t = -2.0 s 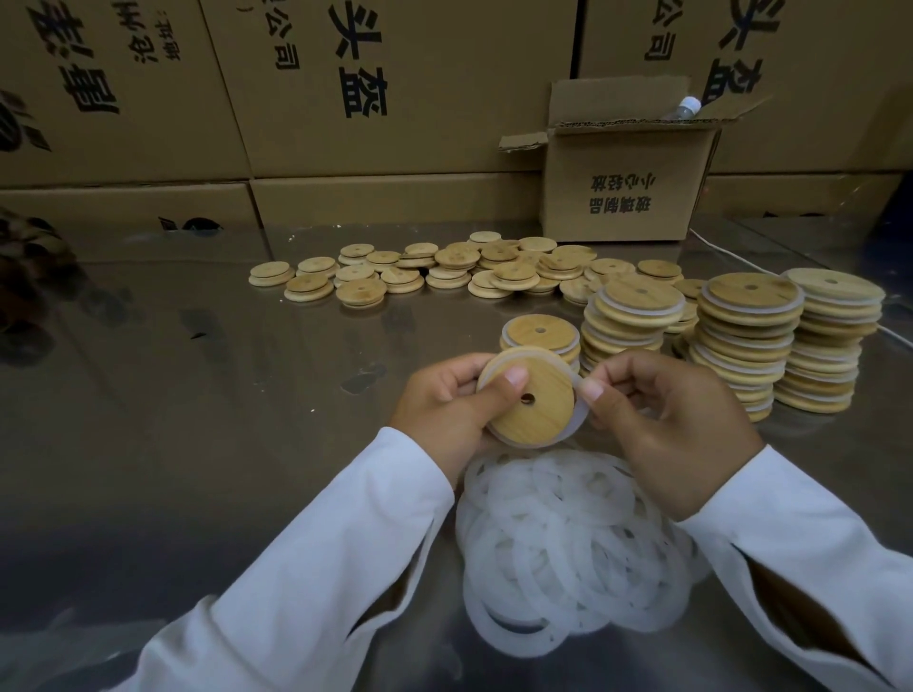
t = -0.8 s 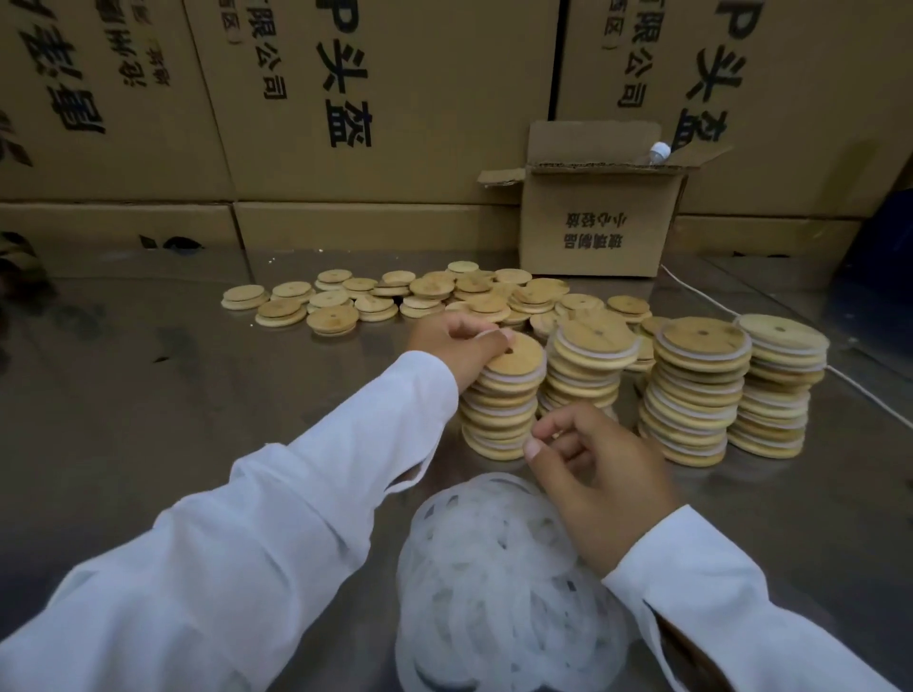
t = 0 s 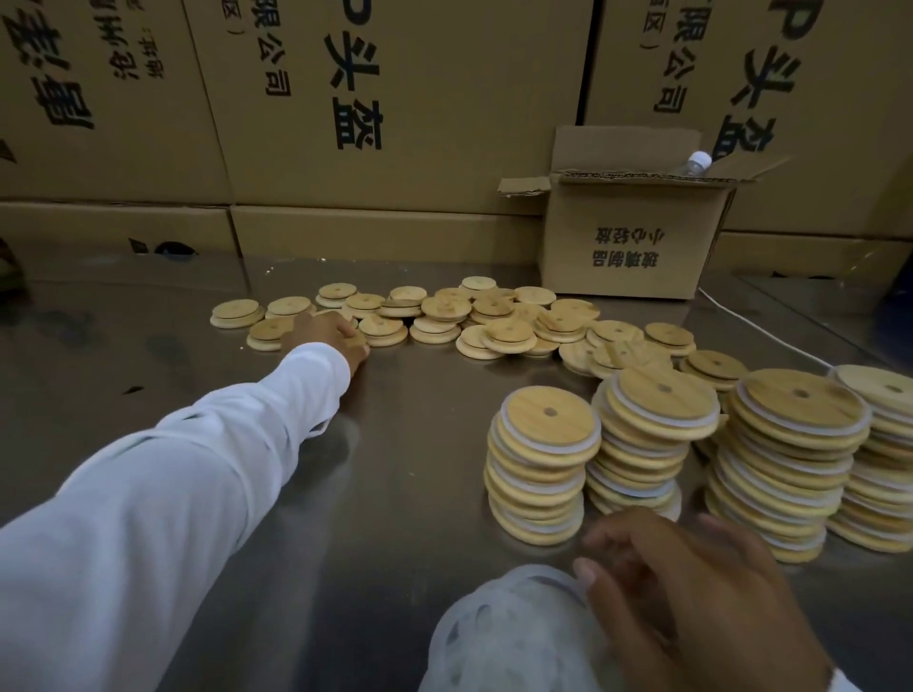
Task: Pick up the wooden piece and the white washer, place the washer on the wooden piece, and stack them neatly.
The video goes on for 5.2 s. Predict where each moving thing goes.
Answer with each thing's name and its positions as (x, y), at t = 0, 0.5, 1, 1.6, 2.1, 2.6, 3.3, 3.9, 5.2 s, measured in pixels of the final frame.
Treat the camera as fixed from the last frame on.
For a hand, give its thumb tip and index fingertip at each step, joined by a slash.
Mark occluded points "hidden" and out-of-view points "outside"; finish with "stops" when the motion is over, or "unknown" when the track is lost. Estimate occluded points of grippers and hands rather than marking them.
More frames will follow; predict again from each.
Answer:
round wooden lid with hole: (328, 327) (414, 350) (547, 596) (607, 621) (618, 638) (622, 638) (603, 608) (576, 556) (555, 611)
white silicone washer ring: hidden hidden hidden (604, 595) (602, 568) (595, 559) (590, 541) (561, 507) (548, 563)
left hand: (366, 342)/(361, 337) (387, 288)/(398, 351) (536, 494)/(551, 507) (535, 471)/(599, 512) (599, 543)/(626, 531) (589, 538)/(622, 533) (575, 521)/(603, 521) (554, 495)/(568, 477) (533, 504)/(554, 509)
right hand: (580, 567)/(580, 566) (568, 562)/(580, 568) (551, 621)/(556, 615) (618, 517)/(636, 543) (631, 498)/(643, 518) (630, 496)/(635, 518) (632, 490)/(630, 511) (633, 510)/(634, 507) (596, 518)/(605, 559)

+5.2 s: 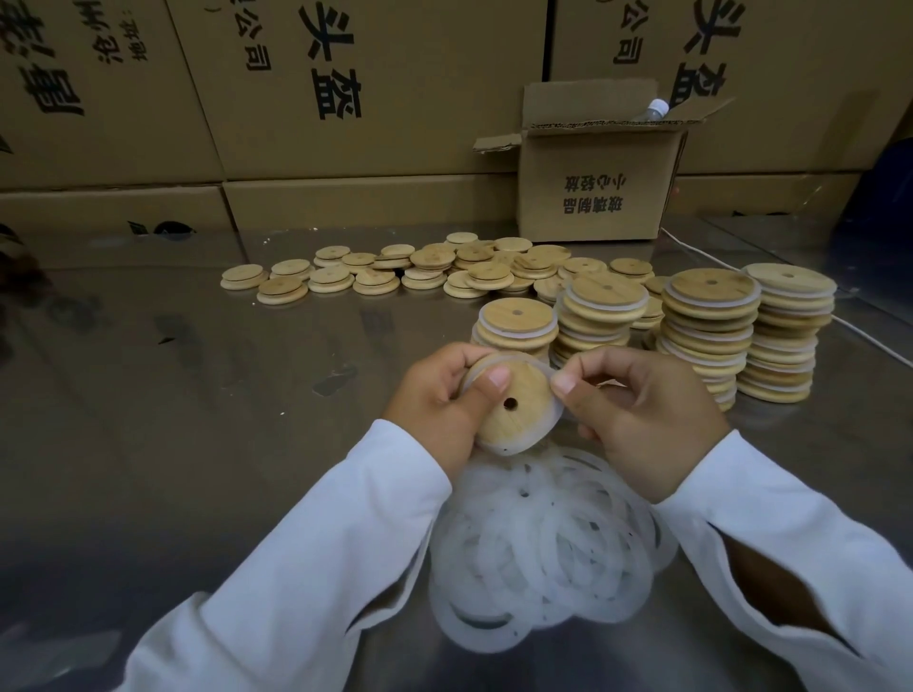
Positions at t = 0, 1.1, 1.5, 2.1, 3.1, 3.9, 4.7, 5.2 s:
round wooden lid with hole: (511, 404) (531, 398) (521, 382) (525, 386) (514, 400) (508, 402) (512, 412) (509, 416)
white silicone washer ring: (514, 404) (529, 394) (524, 378) (525, 383) (514, 397) (509, 398) (514, 412) (513, 417)
left hand: (502, 367)/(517, 367) (531, 376)/(535, 362) (521, 364)/(531, 343) (523, 366)/(528, 355) (542, 375)/(540, 355) (520, 370)/(523, 356) (533, 380)/(539, 369) (527, 382)/(537, 373)
right hand: (547, 370)/(551, 390) (567, 363)/(568, 376) (569, 346)/(562, 356) (568, 352)/(569, 360) (561, 391)/(545, 379) (544, 372)/(548, 376) (551, 374)/(547, 385) (550, 379)/(545, 387)

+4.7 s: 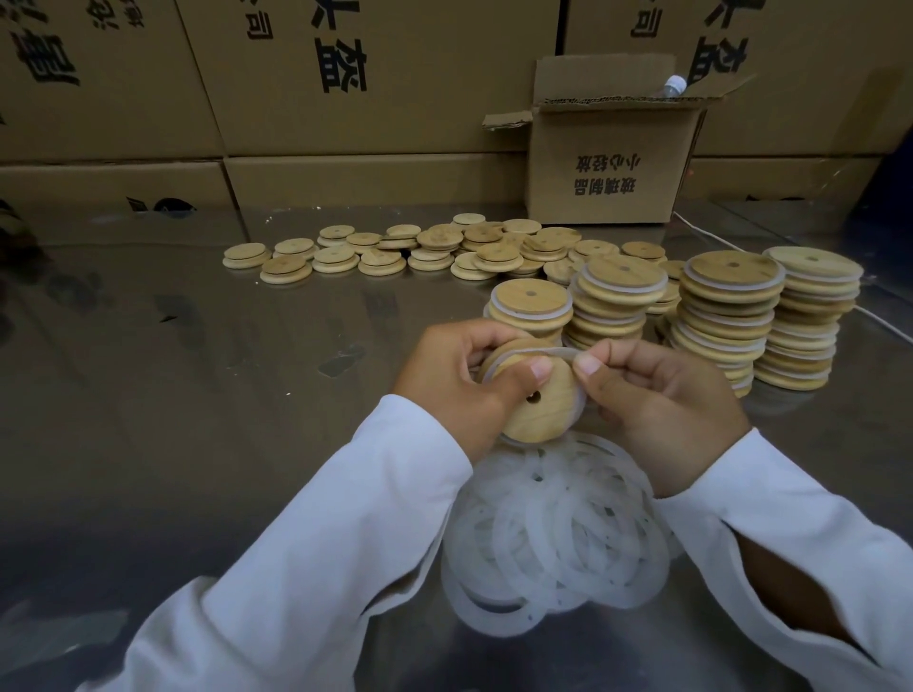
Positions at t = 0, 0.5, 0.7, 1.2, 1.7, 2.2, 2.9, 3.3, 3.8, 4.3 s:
round wooden lid with hole: (532, 394) (529, 398) (530, 391) (528, 388) (518, 375) (513, 379) (542, 234) (529, 281) stops
white silicone washer ring: (534, 394) (532, 399) (533, 391) (531, 390) (522, 378) (514, 382) (544, 237) (529, 286) stops
left hand: (549, 362)/(556, 351) (543, 364)/(554, 355) (549, 349)/(555, 350) (533, 344)/(545, 357) (520, 319)/(529, 343) (526, 329)/(528, 343) (527, 187)/(537, 200) (530, 247)/(501, 267) (412, 257)/(419, 271) (408, 258)/(385, 248)
right hand: (567, 357)/(564, 368) (565, 362)/(562, 370) (566, 356)/(564, 366) (557, 370)/(559, 370) (561, 374)/(554, 367) (560, 387)/(560, 363) (574, 355)/(583, 343) (575, 353)/(575, 353) (557, 374)/(554, 380) (533, 381)/(536, 351)

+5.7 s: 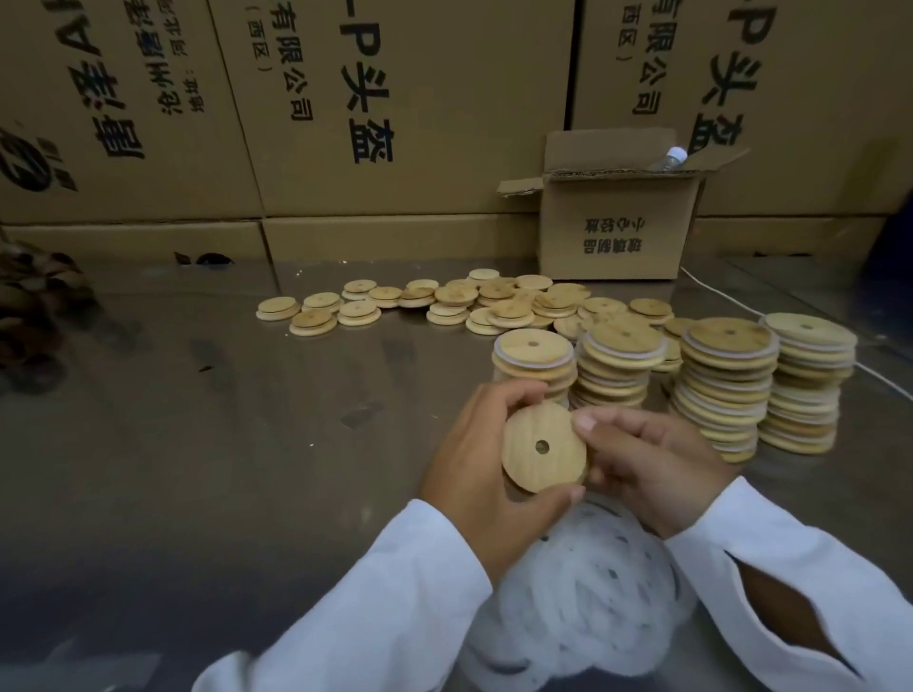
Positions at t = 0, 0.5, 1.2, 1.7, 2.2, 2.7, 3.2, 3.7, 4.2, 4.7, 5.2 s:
round wooden lid with hole: (544, 447) (520, 434) (490, 426) (491, 423) (525, 449) (544, 477) (546, 471) (549, 470) (538, 450) (535, 429) (527, 448)
white silicone washer ring: hidden hidden hidden (538, 509) (545, 472) (547, 472) (550, 463) (548, 461) (540, 446) (534, 421) (529, 440)
left hand: (589, 494)/(563, 395) (516, 412)/(534, 414) (482, 385)/(507, 389) (474, 373)/(512, 390) (514, 417)/(548, 419) (543, 444)/(567, 449) (543, 442)/(556, 417) (551, 445)/(559, 419) (522, 420)/(548, 407) (525, 416)/(533, 384) (534, 425)/(541, 424)
right hand: (578, 426)/(546, 422) (566, 426)/(571, 432) (521, 512)/(529, 506) (544, 465)/(556, 469) (572, 434)/(560, 438) (555, 429)/(553, 434) (561, 414)/(563, 424) (560, 416)/(565, 425) (566, 411)/(567, 419) (573, 411)/(570, 422) (568, 424)/(565, 439)

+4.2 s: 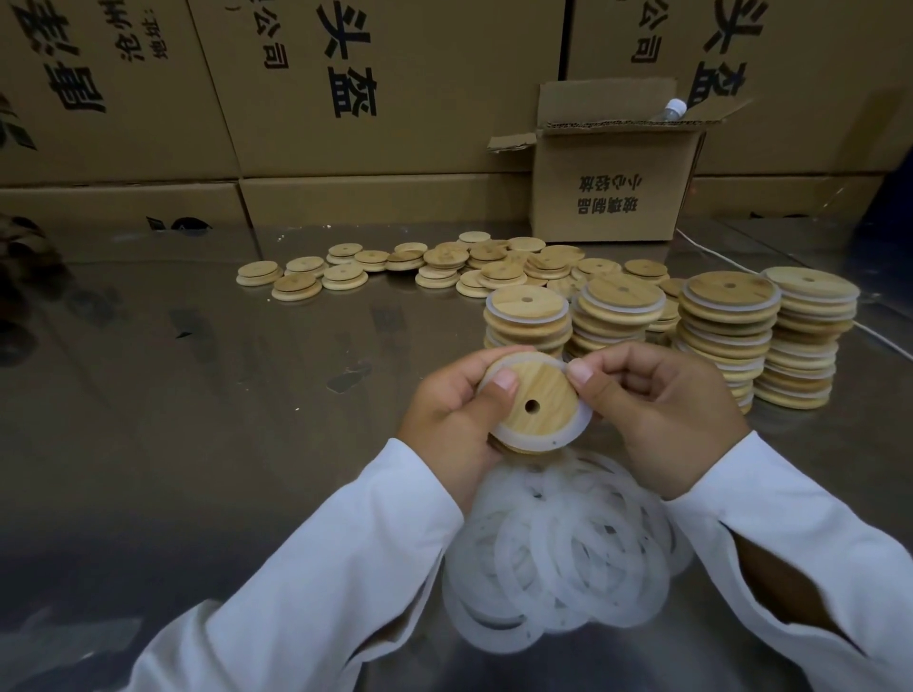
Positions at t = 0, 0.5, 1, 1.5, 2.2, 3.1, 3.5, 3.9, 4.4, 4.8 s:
round wooden lid with hole: (532, 405) (529, 383) (521, 403) (522, 399) (513, 426) (509, 413) (504, 410) (523, 419) (537, 410) (538, 411)
white silicone washer ring: (535, 402) (528, 377) (523, 397) (522, 398) (513, 423) (513, 413) (507, 409) (526, 417) (537, 407) (541, 408)
left hand: (515, 377)/(542, 362) (520, 370)/(527, 339) (529, 381)/(536, 380) (527, 376)/(526, 386) (533, 391)/(539, 384) (512, 376)/(528, 375) (525, 372)/(524, 371) (533, 399)/(528, 381) (533, 389)/(517, 383) (536, 397)/(520, 386)
right hand: (561, 366)/(563, 373) (569, 366)/(566, 377) (563, 380)/(561, 395) (566, 370)/(559, 379) (545, 391)/(547, 404) (551, 389)/(541, 412) (546, 392)/(551, 409) (552, 394)/(558, 406) (555, 378)/(560, 378) (563, 376)/(575, 392)

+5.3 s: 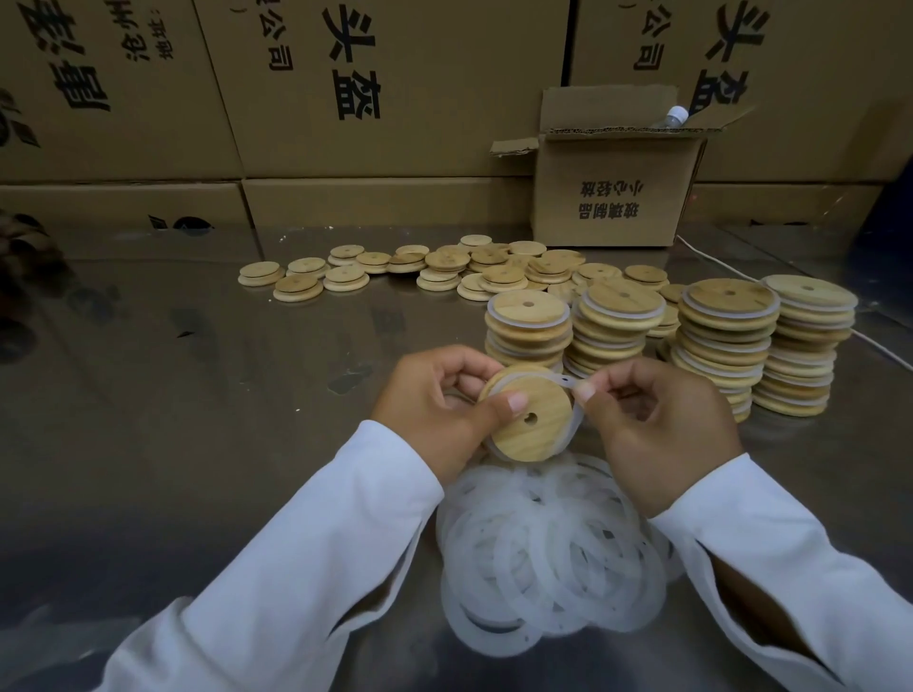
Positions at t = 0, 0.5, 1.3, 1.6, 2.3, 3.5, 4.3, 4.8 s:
round wooden lid with hole: (529, 417) (533, 417) (534, 422) (534, 422) (535, 403) (515, 384) stops
white silicone washer ring: (535, 415) (538, 415) (536, 420) (538, 419) (533, 403) (515, 386) (522, 388) (524, 386)
left hand: (523, 397)/(517, 384) (526, 398)/(524, 382) (533, 403)/(542, 369) (534, 400)/(546, 365) (525, 382)/(527, 365) (502, 370)/(502, 355) stops
right hand: (572, 378)/(578, 394) (579, 379)/(582, 389) (573, 378)/(570, 392) (575, 374)/(572, 388) (567, 381)/(567, 392) (549, 385)/(553, 375) (561, 382)/(562, 393) (564, 378)/(569, 391)

